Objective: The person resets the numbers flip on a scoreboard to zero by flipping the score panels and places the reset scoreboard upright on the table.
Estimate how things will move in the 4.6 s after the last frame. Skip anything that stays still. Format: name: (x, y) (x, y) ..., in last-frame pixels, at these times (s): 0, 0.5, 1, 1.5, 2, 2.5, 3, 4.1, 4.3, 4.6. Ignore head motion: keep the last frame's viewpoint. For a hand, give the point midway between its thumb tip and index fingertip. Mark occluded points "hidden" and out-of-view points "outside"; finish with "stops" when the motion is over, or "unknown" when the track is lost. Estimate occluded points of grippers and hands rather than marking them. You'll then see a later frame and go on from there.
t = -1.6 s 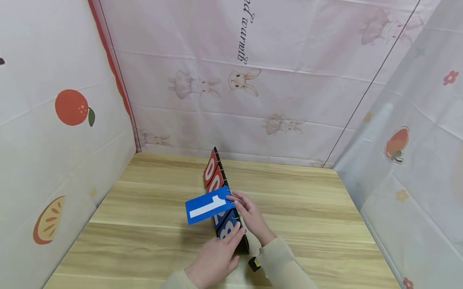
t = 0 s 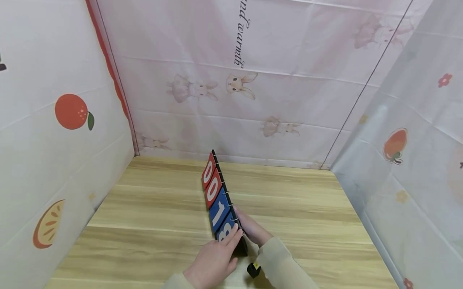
blue score card with 0 and 1: hidden (235, 199) (241, 195) (244, 187) (247, 183) (249, 184) (243, 180) (218, 209) stops
left hand: (238, 244) (238, 244) (239, 245) (238, 245) (239, 245) (239, 245) (238, 244) (237, 243) (236, 241) (236, 234)
right hand: (225, 206) (235, 205) (244, 197) (246, 190) (234, 196) (234, 195) (230, 196) (230, 205) (237, 217) (241, 230)

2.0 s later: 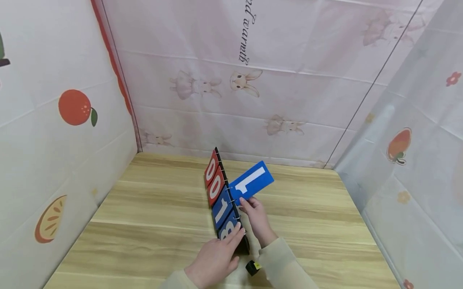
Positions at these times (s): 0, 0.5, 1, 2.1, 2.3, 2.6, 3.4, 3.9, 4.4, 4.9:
blue score card with 0 and 1: (250, 182) (252, 182) (246, 179) (221, 208) stops
blue score card with 7 and 8: hidden hidden hidden hidden hidden hidden hidden hidden (245, 223) (255, 211)
left hand: (241, 244) (241, 244) (241, 243) (239, 242) (239, 240) (238, 233) (223, 188) stops
right hand: (237, 195) (237, 194) (233, 195) (232, 204) (239, 216) (244, 229) (246, 236) (246, 234) (248, 230) (265, 214)

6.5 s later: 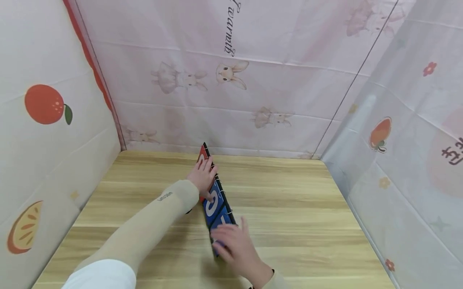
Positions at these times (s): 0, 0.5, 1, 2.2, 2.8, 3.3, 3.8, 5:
blue score card with 6 and 7: hidden hidden (238, 217) (248, 211) (252, 199) (209, 228) (220, 237) (228, 241)
right hand: (212, 236) (238, 223) (239, 222) (250, 209) (249, 206) (219, 230) (219, 237) (238, 223)

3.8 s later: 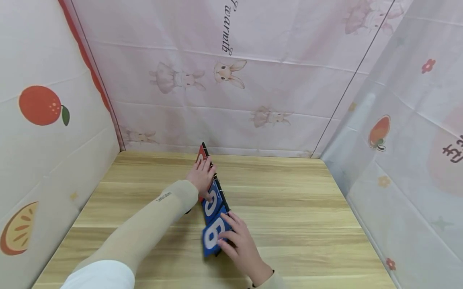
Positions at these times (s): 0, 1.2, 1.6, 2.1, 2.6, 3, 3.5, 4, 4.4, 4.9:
blue score card with 5 and 6: hidden (233, 216) (243, 215) (249, 207) (256, 206) (256, 205) (255, 208) (206, 233) (211, 237) (213, 235)
right hand: (216, 237) (237, 222) (245, 217) (254, 209) (260, 213) (241, 215) (243, 213) (221, 226) (216, 235) (229, 222)

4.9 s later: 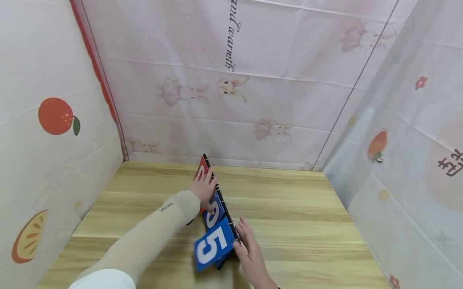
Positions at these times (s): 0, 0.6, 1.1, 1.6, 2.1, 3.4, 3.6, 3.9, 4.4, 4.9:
blue score card with 4 and 5: hidden hidden (236, 227) (241, 228) (243, 226) (254, 216) (254, 210) (249, 210) (254, 210) (207, 241)
right hand: (230, 231) (238, 236) (238, 235) (241, 232) (243, 228) (264, 224) (258, 220) (239, 224) (235, 223) (224, 232)

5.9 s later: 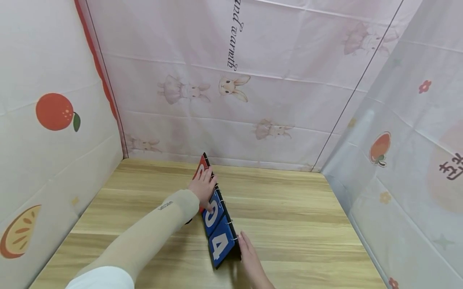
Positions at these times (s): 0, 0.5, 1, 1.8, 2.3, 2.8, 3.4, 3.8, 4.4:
blue score card with 3 and 4: hidden hidden (236, 227) (242, 226) (245, 221) (242, 218) (205, 240) (209, 246) (219, 246)
right hand: (238, 232) (238, 235) (239, 234) (244, 228) (249, 222) (239, 223) (223, 240) (219, 248) (231, 233)

